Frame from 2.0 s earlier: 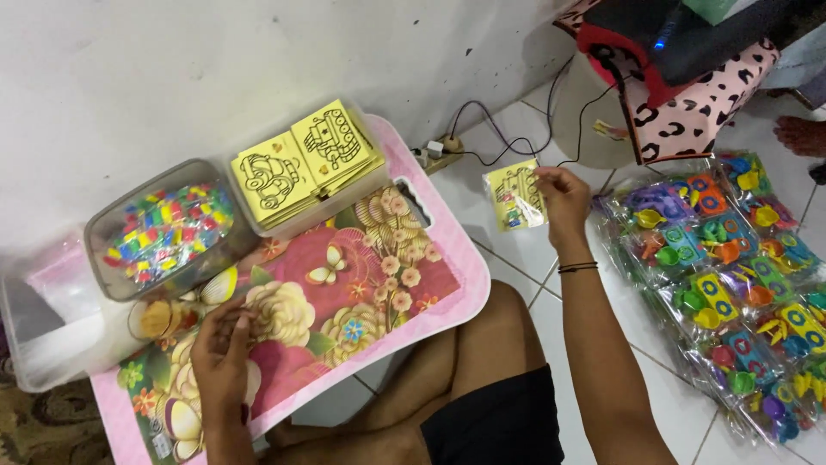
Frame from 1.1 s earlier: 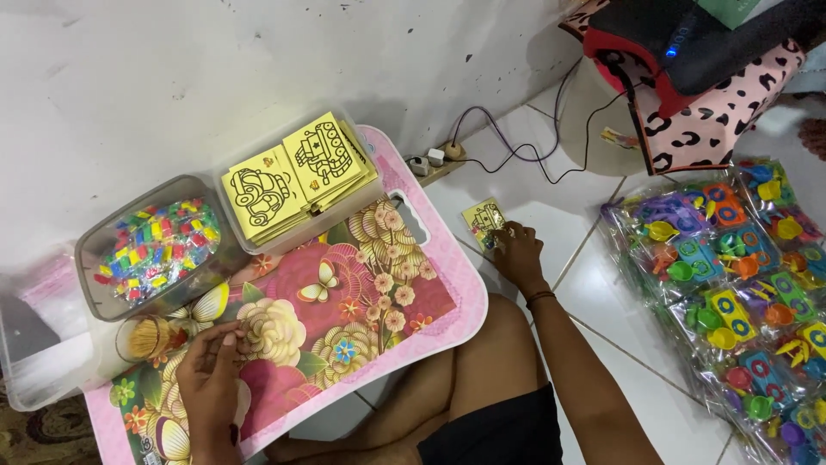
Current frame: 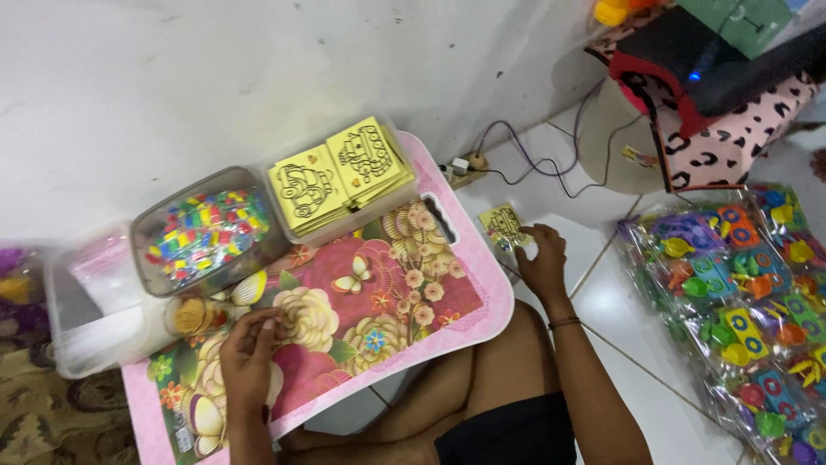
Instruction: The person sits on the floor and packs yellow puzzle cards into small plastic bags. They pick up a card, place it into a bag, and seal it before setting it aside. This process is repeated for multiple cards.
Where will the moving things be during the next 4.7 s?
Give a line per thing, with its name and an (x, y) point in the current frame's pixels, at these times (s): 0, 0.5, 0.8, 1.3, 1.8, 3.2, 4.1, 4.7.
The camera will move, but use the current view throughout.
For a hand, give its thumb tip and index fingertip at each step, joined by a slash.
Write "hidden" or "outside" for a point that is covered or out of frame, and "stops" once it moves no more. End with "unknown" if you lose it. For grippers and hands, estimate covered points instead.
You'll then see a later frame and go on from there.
small clear plastic bag: hidden hidden hidden hidden (64, 297) (274, 340) (288, 334) (293, 344)
left hand: (271, 326)/(276, 312) (264, 332)/(271, 322) (254, 337)/(258, 330) (252, 335)/(259, 328) (248, 340)/(257, 329) (274, 340)/(258, 302) (265, 328)/(262, 302) (279, 332)/(273, 331)
right hand: (519, 253)/(521, 232) (334, 232)/(313, 206) (169, 284)/(133, 264) (106, 310)/(101, 298) (101, 314)/(95, 309) (302, 362)/(298, 362) (305, 292)/(303, 288) (306, 306)/(306, 301)

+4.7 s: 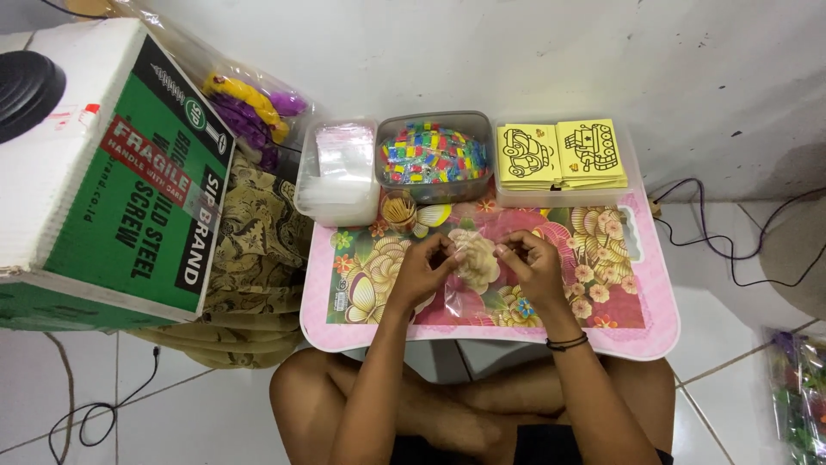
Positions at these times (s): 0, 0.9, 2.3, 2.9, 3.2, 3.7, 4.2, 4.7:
small clear plastic bag: (470, 274) (460, 260) (453, 272) (450, 271) (449, 270) (453, 273) (454, 277) (451, 282)
yellow card with car drawing: (528, 152) (528, 152) (528, 152) (522, 150) (555, 136) (559, 216) (532, 238) (532, 248)
left hand: (465, 259)/(456, 257) (466, 258)/(463, 256) (464, 254)/(466, 261) (462, 251)/(465, 260) (458, 251)/(460, 261) (462, 259)/(463, 261) (465, 263)/(470, 264) (466, 271)/(465, 275)
right hand: (498, 248)/(496, 245) (499, 245)/(501, 230) (559, 204)/(560, 205) (537, 173)/(522, 159) (588, 142)/(566, 140) (575, 244)/(591, 223) (559, 252)/(574, 226) (563, 254)/(575, 229)

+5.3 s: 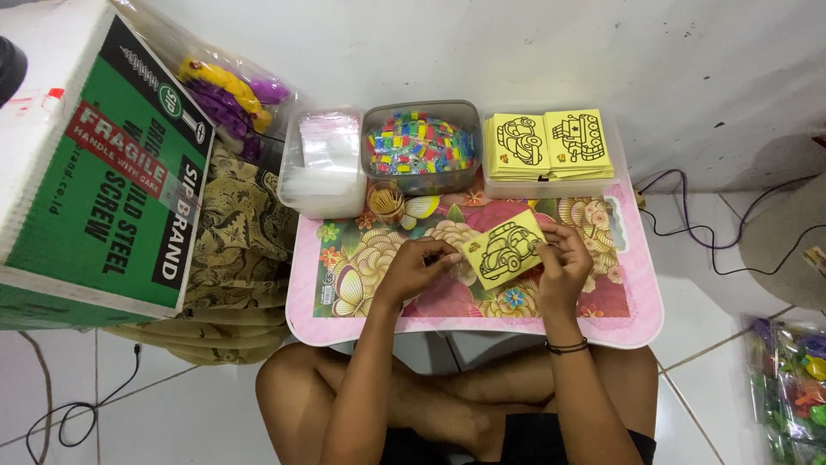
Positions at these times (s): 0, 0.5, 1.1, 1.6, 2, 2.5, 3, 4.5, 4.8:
small clear plastic bag: (445, 276) (450, 280) (462, 275) (482, 240) (478, 241) (476, 239) stops
yellow card with car drawing: (506, 249) (470, 267) (456, 278) (473, 240) (465, 240) (463, 239) (458, 238) stops
small multicolored packet: hidden hidden hidden hidden hidden hidden hidden (543, 215) (530, 231)
left hand: (459, 263)/(459, 264) (453, 257)/(455, 260) (452, 253)/(453, 259) (448, 258)/(446, 262) (444, 246)/(443, 261) (436, 243)/(446, 247) (438, 244)/(443, 252) (435, 241)/(440, 247) (432, 241)/(438, 250)
right hand: (539, 243)/(542, 226) (516, 250)/(498, 245) (480, 275)/(482, 256) (511, 244)/(516, 223) (502, 249)/(506, 232) (543, 234)/(525, 235) (479, 149)/(470, 144) (564, 219)/(556, 211) (549, 225)/(544, 217)

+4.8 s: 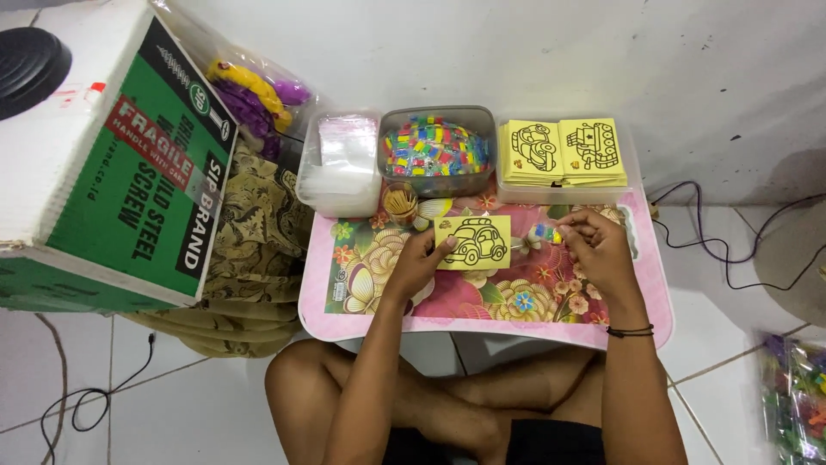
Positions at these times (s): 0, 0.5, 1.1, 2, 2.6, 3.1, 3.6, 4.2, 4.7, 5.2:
small clear plastic bag: (487, 242) (489, 242) (493, 249) (489, 259) (492, 258) (491, 259) (481, 249) (466, 260) stops
yellow card with car drawing: (472, 243) (475, 242) (480, 250) (478, 260) (480, 260) (483, 260) (471, 250) (464, 261) stops
small multicolored packet: (545, 235) (513, 238) (482, 241) (463, 243) (465, 245) (465, 245) (453, 239) hidden hidden (445, 239)
left hand: (449, 241)/(454, 250) (455, 243)/(450, 261) (456, 247)/(458, 260) (456, 249)/(447, 268) stops
right hand: (565, 230)/(560, 222) (531, 241)/(534, 226) (498, 251)/(508, 221) (484, 255)/(494, 247) (485, 256)/(492, 249) (488, 251)/(496, 256) (581, 213)/(587, 206) (421, 219)/(416, 207) (420, 210)/(414, 206) (420, 202)/(416, 202)

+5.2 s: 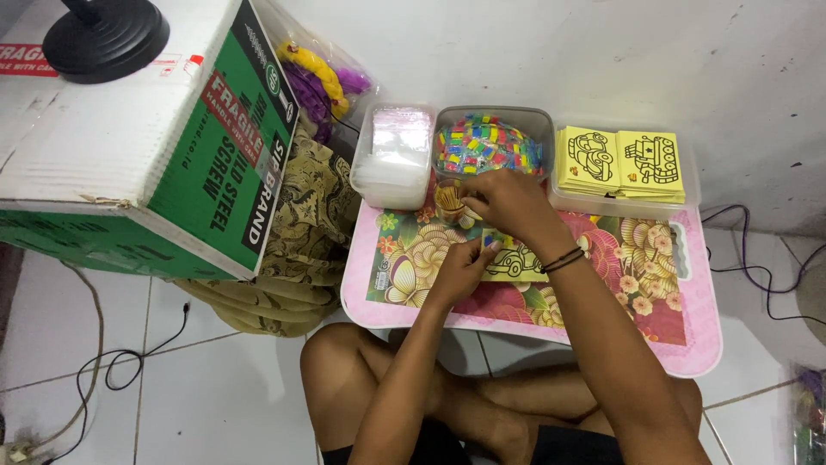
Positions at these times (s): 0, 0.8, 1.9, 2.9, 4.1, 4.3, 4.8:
thin wooden stick: hidden (600, 221) (570, 261) hidden hidden hidden hidden
right hand: (471, 202)/(466, 201) (599, 219)/(605, 214) (564, 269)/(572, 271) (589, 245)/(540, 252) (557, 273)/(536, 258) stops

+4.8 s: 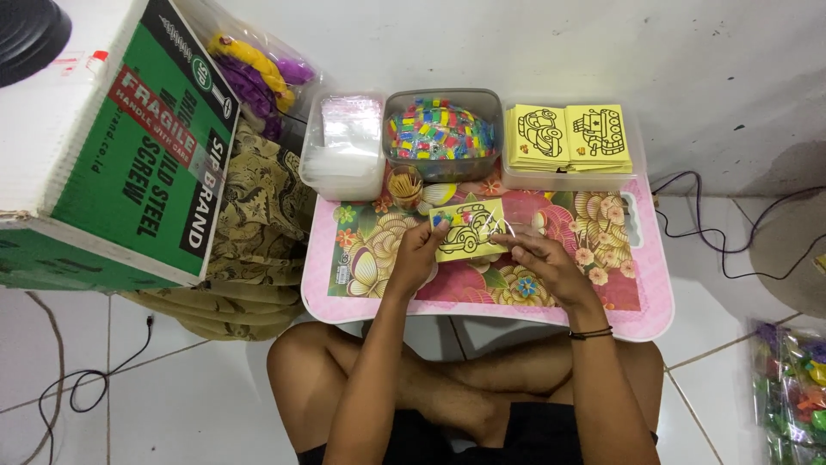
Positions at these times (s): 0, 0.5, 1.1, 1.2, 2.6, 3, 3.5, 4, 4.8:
small clear plastic bag: (478, 229) (478, 228) (488, 229) (501, 234) (485, 269) (489, 266) (487, 264) (490, 247) (740, 255)
yellow card with car drawing: (469, 230) (468, 228) (476, 230) (493, 238) (487, 270) (492, 267) (489, 265) (491, 247) (743, 256)
small multicolored packet: (448, 220) (447, 218) (455, 222) (475, 239) (486, 284) (490, 282) (488, 279) (493, 261) (744, 274)
left hand: (449, 220)/(450, 246) (446, 219)/(449, 246) (452, 229)/(451, 252) (463, 245)/(453, 265) (465, 245)/(466, 228) (466, 246)/(465, 223) (466, 247)/(465, 244) (466, 240)/(469, 224) (459, 236)/(466, 232)
right hand: (511, 254)/(493, 239) (505, 255)/(489, 237) (521, 241)/(537, 209) (538, 231)/(567, 201) (510, 246)/(510, 240) (515, 241)/(513, 235) (516, 238)/(514, 235) (514, 243)/(515, 229) (767, 261)/(780, 238)

